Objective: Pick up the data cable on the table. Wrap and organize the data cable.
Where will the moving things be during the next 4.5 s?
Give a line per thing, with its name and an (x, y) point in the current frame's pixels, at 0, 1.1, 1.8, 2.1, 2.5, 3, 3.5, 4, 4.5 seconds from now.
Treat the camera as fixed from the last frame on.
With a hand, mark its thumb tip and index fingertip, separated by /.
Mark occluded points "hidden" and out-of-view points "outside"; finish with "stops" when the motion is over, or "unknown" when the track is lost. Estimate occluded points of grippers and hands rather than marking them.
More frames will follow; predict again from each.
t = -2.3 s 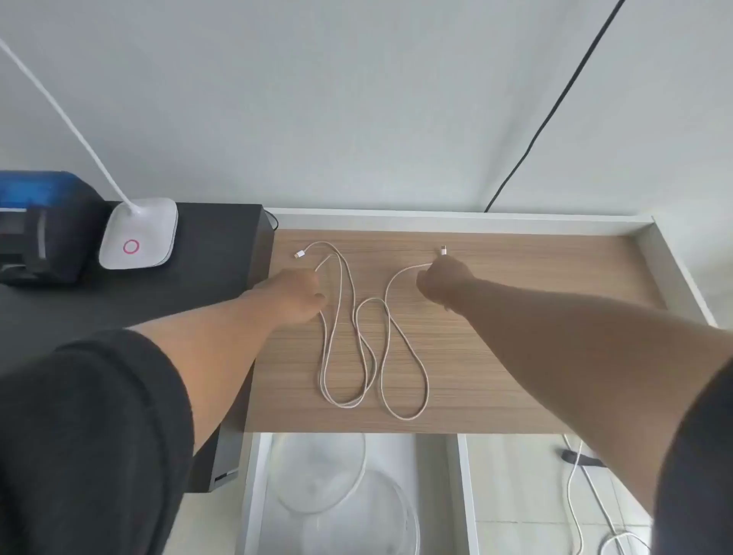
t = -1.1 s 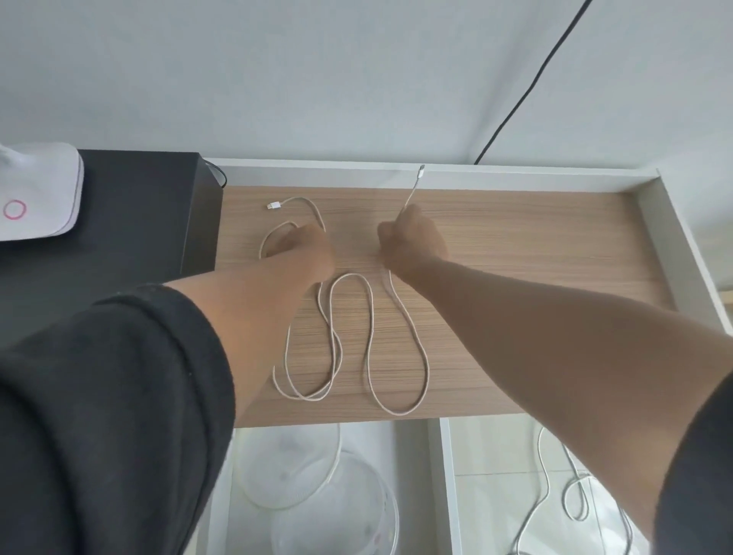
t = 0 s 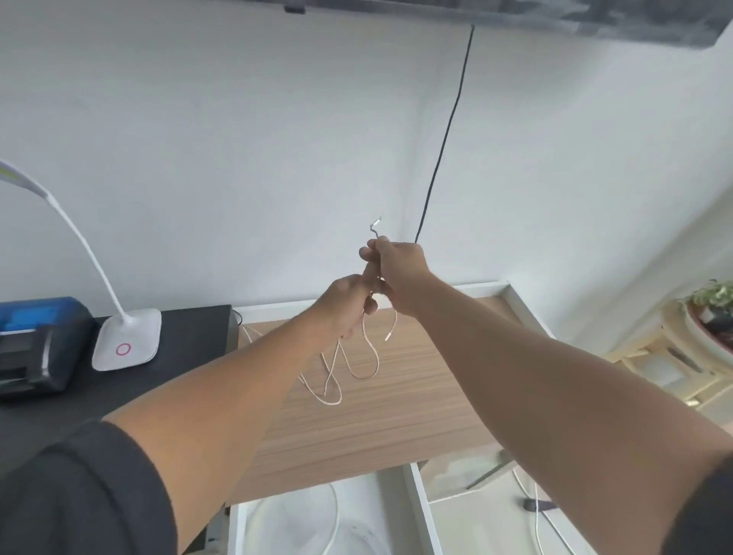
white data cable: (347, 347) (402, 388) (462, 393) (426, 402) (337, 356) (346, 309) (380, 368) (373, 408) (383, 475)
left hand: (374, 258)/(391, 295) (419, 302)/(417, 329) (501, 288)/(469, 326) (457, 259)/(423, 302) (404, 181)/(402, 217) (445, 95)/(434, 166) (490, 195)/(455, 262) (465, 216)/(435, 290) (470, 249)/(436, 326)
right hand: (379, 246)/(365, 250) (475, 199)/(472, 194) (564, 74)/(517, 73) (506, 28)/outside (388, 158)/(323, 207) (468, 162)/(394, 170) (502, 127)/(434, 122) (541, 45)/(549, 62) (540, 6)/outside

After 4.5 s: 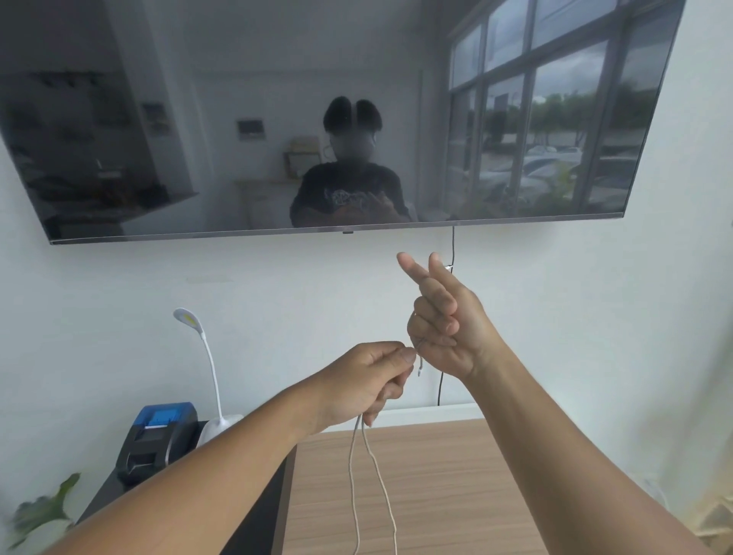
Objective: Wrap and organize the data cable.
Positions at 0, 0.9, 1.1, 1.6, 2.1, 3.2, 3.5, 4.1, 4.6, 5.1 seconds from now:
white data cable: (363, 423) (352, 399) (367, 397) (370, 392) (377, 385) (378, 326) (387, 336) (406, 350) (421, 392) (412, 381)
left hand: (414, 349)/(397, 383) (390, 317)/(396, 344) (405, 340)/(405, 369) (407, 335)/(399, 362) (390, 359)/(392, 385) (364, 313)/(377, 340) (374, 327)/(372, 355) (394, 347)/(383, 374) (402, 312)/(398, 337) (403, 332)/(421, 348)
right hand: (428, 259)/(396, 263) (402, 328)/(368, 359) (421, 321)/(378, 333) (412, 309)/(376, 315) (439, 293)/(419, 295) (493, 244)/(468, 241) (485, 244)/(451, 236) (511, 256)/(486, 245) (410, 333)/(369, 365) (420, 322)/(376, 339)

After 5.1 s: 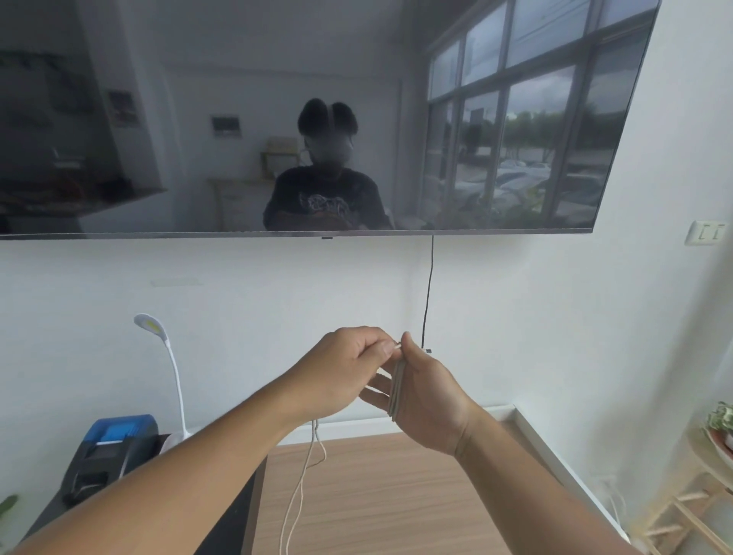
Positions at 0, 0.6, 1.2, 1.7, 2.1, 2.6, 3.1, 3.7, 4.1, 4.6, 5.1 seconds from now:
white data cable: (392, 395) (409, 365) (406, 382) (402, 404) (389, 429) (383, 403) (410, 386) (393, 433) (386, 442) (386, 430) (395, 418)
left hand: (384, 344)/(402, 361) (387, 387)/(389, 414) (378, 395)/(371, 427) (357, 359)/(338, 379) (363, 352)/(368, 383) (383, 396)/(376, 422) (369, 405)/(368, 437) (350, 394)/(334, 423) (345, 361)/(350, 390) (376, 395)/(383, 410) (370, 421)/(378, 440)
right hand: (401, 334)/(356, 350) (436, 302)/(394, 299) (438, 292)/(408, 292) (385, 344)/(377, 389) (365, 362)/(329, 368) (384, 355)/(366, 363) (427, 331)/(388, 329) (400, 348)/(384, 376) (363, 394)/(325, 421) (380, 374)/(337, 394) (403, 353)/(396, 375)

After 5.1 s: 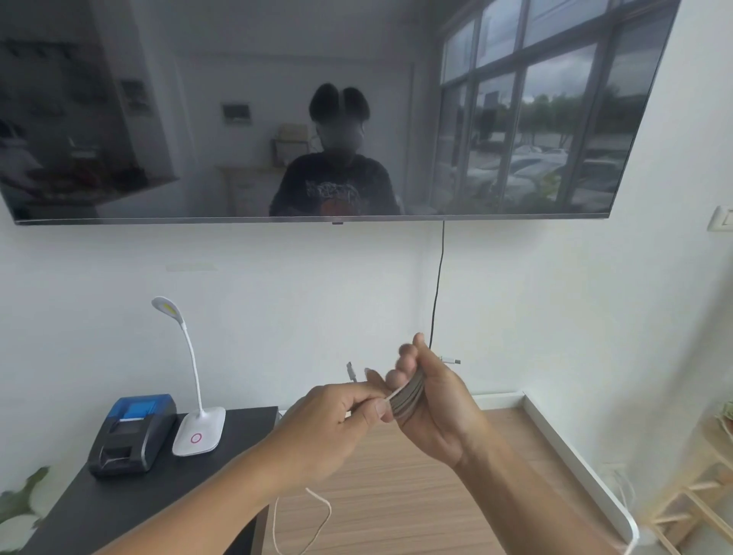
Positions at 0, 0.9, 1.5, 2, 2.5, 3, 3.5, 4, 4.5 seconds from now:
white data cable: (404, 397) (425, 389) (415, 417) (402, 419) (406, 404) (419, 394) (410, 443) (394, 415) (398, 404)
left hand: (380, 399)/(387, 418) (382, 416)/(383, 444) (359, 374)/(352, 404) (389, 378)/(400, 393) (378, 403)/(385, 417) (367, 417)/(373, 447) (351, 401)/(340, 434) (363, 385)/(370, 416) (370, 385)/(378, 414)
right hand: (413, 335)/(405, 356) (420, 342)/(409, 334) (391, 358)/(361, 395) (394, 365)/(352, 391) (400, 356)/(370, 362) (432, 329)/(428, 361) (386, 382)/(353, 437) (389, 368)/(345, 412) (397, 353)/(364, 355)

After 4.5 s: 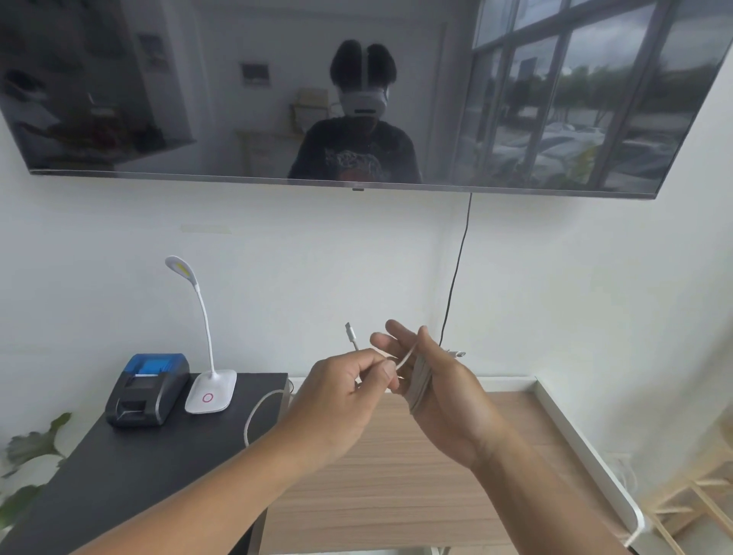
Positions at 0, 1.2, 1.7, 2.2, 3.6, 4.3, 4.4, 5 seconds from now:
white data cable: (416, 381) (419, 404) (413, 413) (407, 411) (412, 435) (406, 422) (413, 414) (426, 406)
left hand: (387, 360)/(394, 390) (358, 362)/(344, 392) (385, 354)/(392, 384) (400, 391)/(399, 412) (374, 391)/(370, 429) (374, 374)/(371, 383) (370, 384)/(364, 389) (369, 458)/(402, 449)
right hand: (417, 329)/(381, 329) (414, 340)/(370, 367) (405, 357)/(362, 371) (401, 354)/(364, 365) (385, 397)/(361, 455) (400, 368)/(372, 359) (407, 362)/(380, 355) (424, 341)/(393, 350)

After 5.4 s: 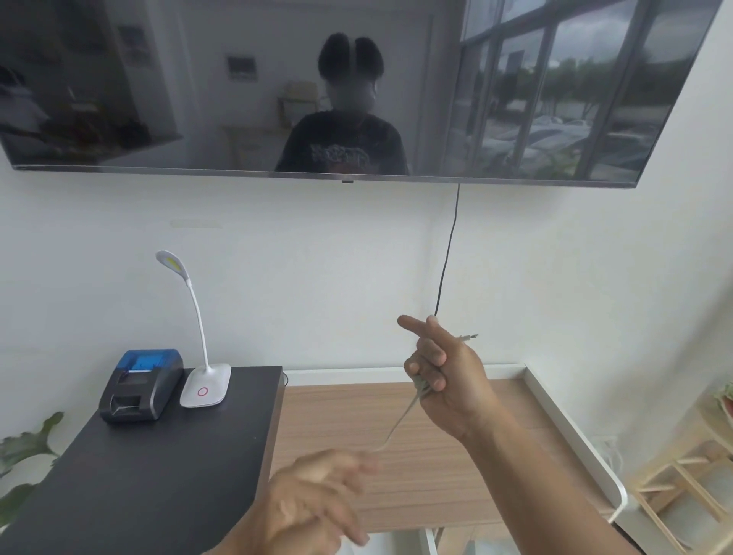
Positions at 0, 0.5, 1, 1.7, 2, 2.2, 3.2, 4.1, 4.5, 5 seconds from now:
white data cable: (421, 387) (403, 361) (430, 378) (401, 400) (394, 392) (398, 382) (397, 399) (408, 434) (419, 404) (397, 390)
left hand: (349, 522)/(364, 531) (398, 364)/(390, 376) (373, 377)/(369, 417) (370, 342)/(365, 361) (377, 365)/(380, 378) (373, 377)/(388, 395) (360, 361)/(422, 388) (409, 429)/(409, 447) (402, 414)/(409, 384) (405, 396)/(393, 384)
right hand: (428, 318)/(398, 325) (400, 317)/(373, 312) (435, 312)/(402, 307) (381, 352)/(336, 374) (392, 343)/(351, 347) (398, 333)/(365, 344) (403, 339)/(411, 374) (381, 406)/(400, 441) (389, 394)/(395, 441) (390, 373)/(391, 399)

